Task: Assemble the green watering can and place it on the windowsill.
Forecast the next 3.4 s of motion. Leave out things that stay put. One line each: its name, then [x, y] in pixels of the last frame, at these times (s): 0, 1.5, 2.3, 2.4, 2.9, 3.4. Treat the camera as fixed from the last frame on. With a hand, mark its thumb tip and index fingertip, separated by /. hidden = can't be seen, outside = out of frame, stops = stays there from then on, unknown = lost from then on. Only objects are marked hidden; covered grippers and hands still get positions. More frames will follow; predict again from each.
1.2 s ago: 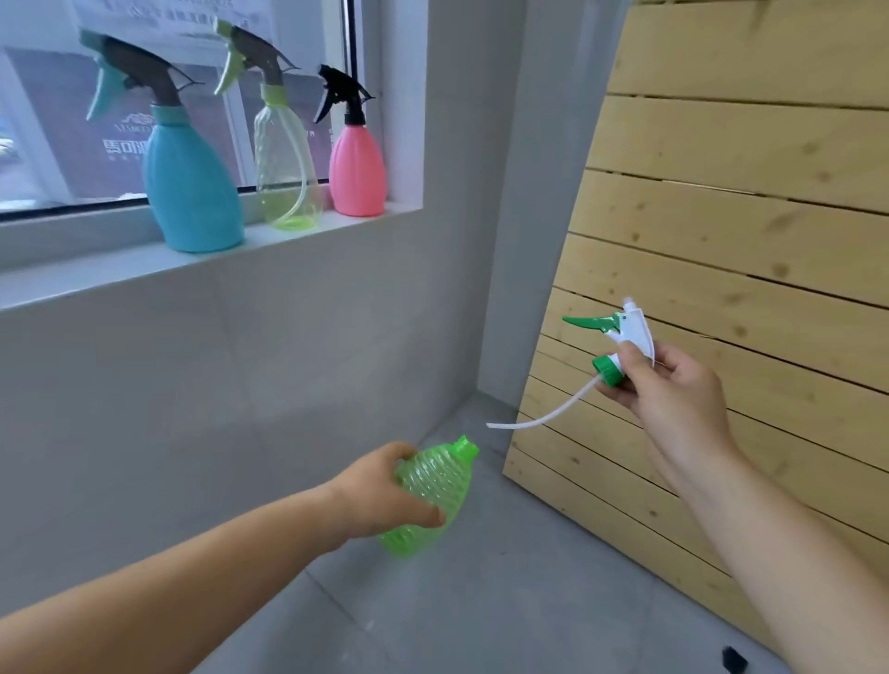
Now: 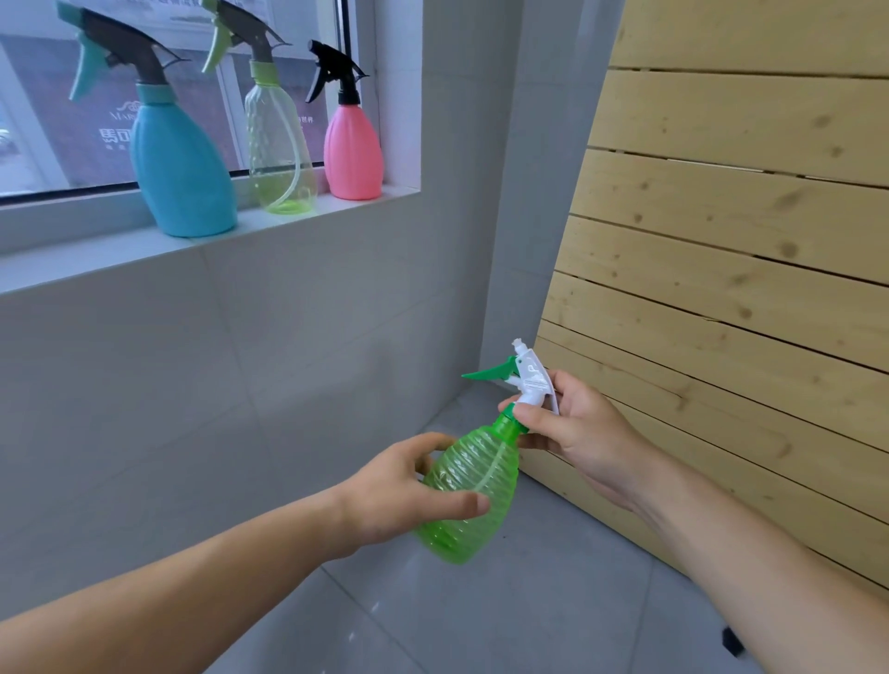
green ribbed plastic bottle: [469, 492] [467, 497] [463, 470] [461, 468] [442, 432] [257, 300]
white and green spray head: [528, 381] [519, 389] [494, 358] [495, 357] [459, 321] [231, 163]
left hand: [487, 509]/[478, 461] [484, 501]/[481, 475] [489, 475]/[472, 453] [491, 475]/[466, 450] [460, 408]/[451, 408] [240, 279]/[249, 284]
right hand: [514, 408]/[512, 389] [486, 415]/[491, 406] [485, 389]/[474, 386] [483, 389]/[475, 389] [479, 370]/[462, 379] [259, 307]/[269, 257]

